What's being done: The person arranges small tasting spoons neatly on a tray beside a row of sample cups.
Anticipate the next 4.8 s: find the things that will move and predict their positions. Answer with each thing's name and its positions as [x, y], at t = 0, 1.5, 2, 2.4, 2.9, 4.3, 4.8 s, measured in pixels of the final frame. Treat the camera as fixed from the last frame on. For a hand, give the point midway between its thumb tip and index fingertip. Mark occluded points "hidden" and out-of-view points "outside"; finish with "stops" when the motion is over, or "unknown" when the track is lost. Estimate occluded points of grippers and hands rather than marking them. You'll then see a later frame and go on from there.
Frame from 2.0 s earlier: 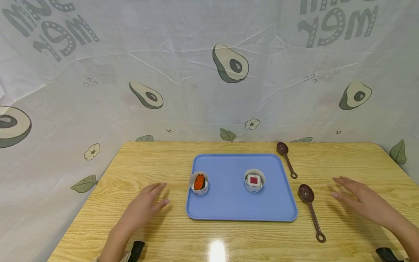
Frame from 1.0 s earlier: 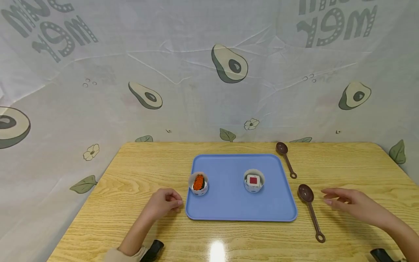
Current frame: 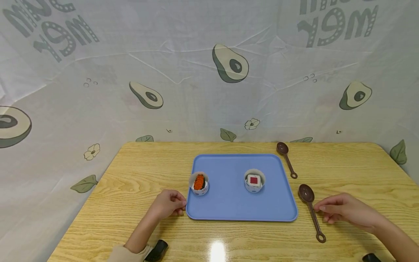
brown plastic spoon: [312, 210] [313, 207] [308, 198] [298, 192] [281, 187] [240, 185] [232, 188]
right hand: [312, 208] [311, 203] [307, 195] [296, 189] [278, 185] [237, 181] [229, 183]

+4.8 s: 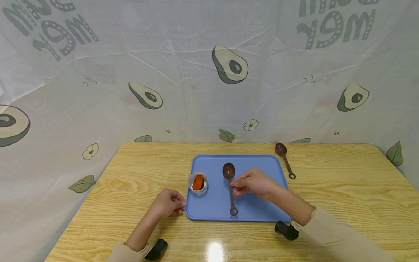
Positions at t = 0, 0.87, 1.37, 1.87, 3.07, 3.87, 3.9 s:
right hand: [228, 184] [223, 189] [222, 189] [222, 190] [228, 187] [252, 168] [253, 167]

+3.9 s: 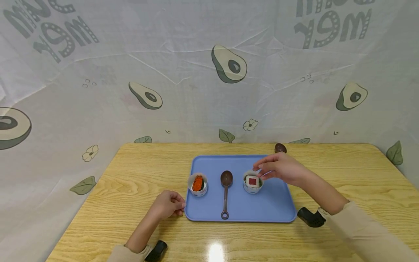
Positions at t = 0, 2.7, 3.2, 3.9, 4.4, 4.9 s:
brown plastic spoon: [281, 148] [285, 162] [287, 163] [289, 162] [287, 166] [280, 172]
right hand: [252, 166] [284, 165] [286, 166] [288, 167] [286, 173] [281, 180]

